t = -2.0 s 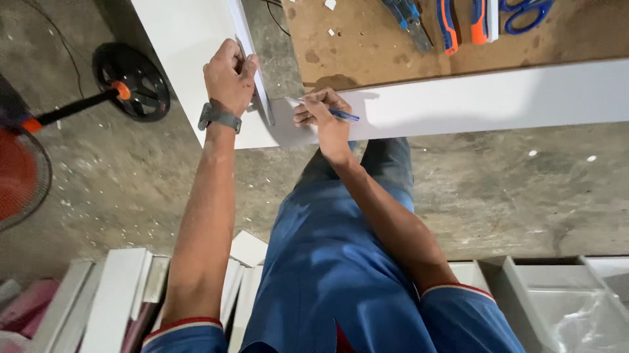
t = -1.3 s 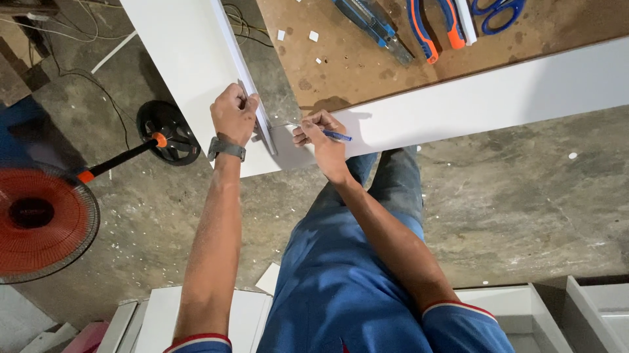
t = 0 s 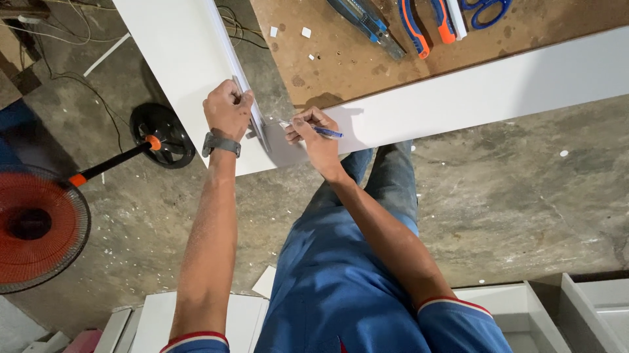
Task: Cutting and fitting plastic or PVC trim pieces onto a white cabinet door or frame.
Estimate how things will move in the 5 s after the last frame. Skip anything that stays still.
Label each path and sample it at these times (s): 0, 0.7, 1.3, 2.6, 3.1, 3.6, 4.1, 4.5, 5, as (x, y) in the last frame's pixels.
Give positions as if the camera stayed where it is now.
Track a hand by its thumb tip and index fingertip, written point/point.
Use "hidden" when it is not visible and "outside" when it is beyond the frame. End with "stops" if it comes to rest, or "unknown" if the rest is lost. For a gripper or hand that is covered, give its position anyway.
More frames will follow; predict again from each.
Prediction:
long white PVC trim strip: (233, 61) (234, 60) (237, 63) (239, 69) (241, 69) (245, 70) (243, 71) (245, 71) (251, 67)
blue ballpoint pen: (316, 128) (315, 128) (316, 128) (301, 144) (306, 144) (309, 145) (307, 145) (310, 146) (326, 146)
left hand: (249, 93)/(238, 102) (252, 91)/(239, 102) (253, 90)/(241, 101) (253, 90)/(240, 101) (257, 88)/(245, 101) (257, 89)/(245, 99) (256, 90)/(245, 102) (258, 90)/(247, 102) (264, 88)/(252, 96)
right hand: (298, 119)/(296, 124) (297, 118)/(296, 123) (298, 120)/(297, 123) (288, 131)/(285, 135) (290, 131)/(286, 136) (292, 131)/(287, 137) (291, 132)/(287, 137) (294, 133)/(291, 140) (310, 129)/(302, 129)

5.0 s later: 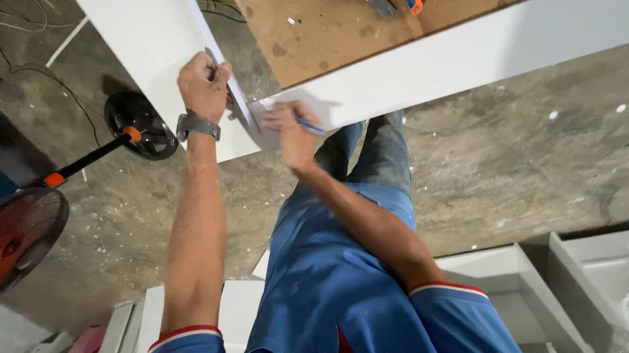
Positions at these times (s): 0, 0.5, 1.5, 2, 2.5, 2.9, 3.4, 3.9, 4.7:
long white PVC trim strip: (209, 41) (98, 48) (224, 105) (181, 57) (159, 17) (124, 3) (96, 55) outside (194, 73)
blue ballpoint pen: (300, 121) outside outside stops
orange and blue pliers: (415, 5) (415, 5) (415, 5) outside hidden hidden hidden hidden hidden
left hand: (227, 65)/(215, 75) (201, 75)/(203, 93) (276, 59)/(268, 61) (223, 11)/(231, 8) outside outside unknown
right hand: (282, 106)/(274, 107) outside outside outside outside outside outside (410, 17)/outside (431, 9)/outside

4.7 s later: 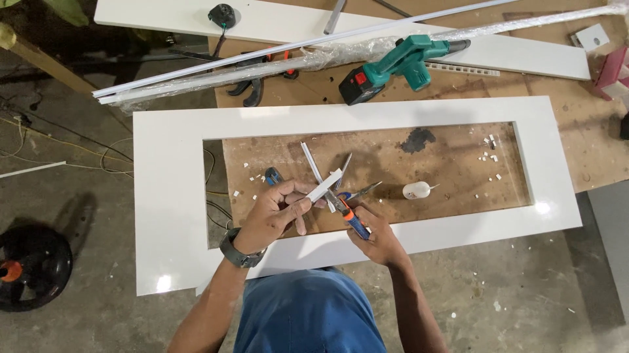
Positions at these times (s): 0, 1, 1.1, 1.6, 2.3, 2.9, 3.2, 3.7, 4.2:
long white PVC trim strip: (275, 226) (267, 225) (266, 225) (261, 227) (259, 226) (252, 226) (250, 225) (249, 223) (269, 241)
orange and blue pliers: (349, 215) (342, 226) (340, 228) (339, 226) (339, 227) (336, 231) (334, 233) (329, 236) (343, 247)
left hand: (308, 202)/(318, 193) (307, 202)/(316, 194) (307, 202)/(317, 193) (304, 199)/(314, 194) (303, 201)/(314, 193) (300, 202)/(312, 193) (299, 202)/(309, 195) (299, 203)/(310, 197) (318, 216)/(330, 209)
right hand: (350, 230)/(351, 222) (353, 250)/(340, 233) (346, 248)/(334, 237) (352, 250)/(340, 237) (352, 252)/(339, 241) (347, 253)/(338, 249) (340, 256)/(333, 252) (338, 266)/(328, 258) (354, 280)/(353, 273)

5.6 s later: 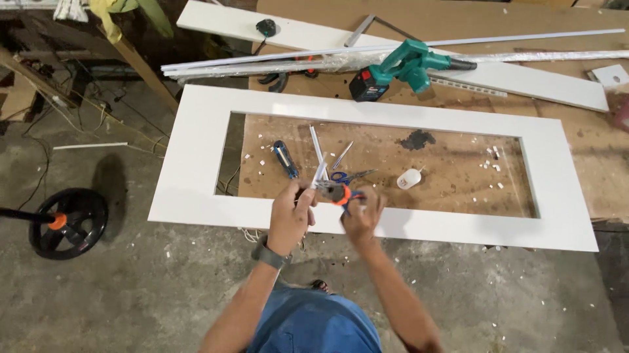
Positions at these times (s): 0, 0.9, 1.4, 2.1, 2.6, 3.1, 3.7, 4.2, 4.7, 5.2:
long white PVC trim strip: (293, 226) (270, 218) (252, 199) (241, 194) (241, 192) (239, 195) (238, 204) (243, 201) (244, 201) (250, 183)
orange and blue pliers: (345, 196) (344, 205) (325, 192) (317, 189) (315, 187) (315, 189) (296, 199) (296, 205) (296, 205) (309, 196)
left hand: (310, 191)/(314, 191) (295, 193)/(300, 173) (276, 183)/(288, 168) (268, 176)/(280, 162) (266, 174)/(277, 161) (268, 175)/(278, 163) (259, 185)/(268, 175) (265, 185)/(273, 177) (265, 186)/(274, 178) (274, 175)/(283, 161)
right hand: (354, 201)/(356, 200) (352, 227)/(343, 211) (330, 209)/(330, 198) (330, 208)/(322, 195) (332, 206)/(322, 188) (330, 211)/(321, 190) (313, 231)/(306, 206) (308, 236)/(304, 213) (307, 238)/(304, 215) (308, 211)/(310, 199)

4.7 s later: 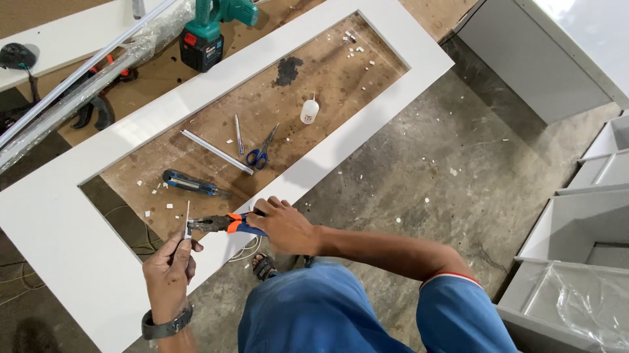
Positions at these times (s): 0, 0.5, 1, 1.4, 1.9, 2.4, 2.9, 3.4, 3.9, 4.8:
long white PVC trim strip: (183, 277) (175, 267) (185, 282) (180, 276) (176, 279) (179, 256) (184, 256) (167, 253) (157, 265) (247, 228)
orange and blue pliers: (233, 224) (215, 225) (223, 239) (216, 241) (216, 243) (202, 238) (202, 236) (172, 287) (252, 165) (278, 94)
left hand: (187, 242)/(185, 225) (190, 234)/(181, 210) (215, 242)/(210, 217) (196, 235)/(190, 212) (188, 236)/(189, 216) (178, 225)/(175, 208) (173, 224)/(174, 209) (160, 222)/(153, 202) (164, 222)/(152, 214) (209, 187)/(212, 183)
right hand: (272, 238)/(249, 223) (253, 221)/(243, 210) (267, 211)/(257, 207) (277, 212)/(264, 206) (282, 220)/(263, 210) (261, 222)/(243, 207) (248, 221)/(236, 208) (212, 270)/(220, 258) (268, 179)/(272, 173) (284, 127)/(291, 102)

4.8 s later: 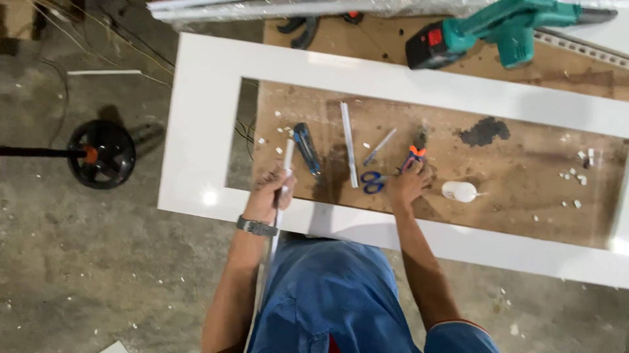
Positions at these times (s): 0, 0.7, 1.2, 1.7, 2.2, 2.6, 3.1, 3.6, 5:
long white PVC trim strip: (274, 230) (256, 203) (214, 180) (177, 174) (208, 166) (181, 164) (189, 149) (182, 145) (176, 131)
orange and blue pliers: (417, 155) (390, 148) stops
blue-handled scissors: (383, 179) (383, 179) (383, 179) (383, 179) (383, 179) (383, 179) (378, 178) (281, 179) (252, 155)
left hand: (284, 173)/(290, 172) (249, 157)/(245, 153) (229, 154)/(232, 141) (213, 148)/(220, 140) (212, 131)/(214, 122) (223, 151)/(229, 149) (246, 147)/(251, 146) (247, 144)/(254, 140) (247, 135)/(255, 126)
right hand: (397, 172)/(426, 161) (254, 221)/(254, 215) (299, 182)/(298, 176) (408, 172)/(419, 176) (242, 195)/(245, 183) (383, 179)/(391, 178) (370, 179)/(374, 176) (295, 198)/(276, 184) (245, 173)/(258, 156)

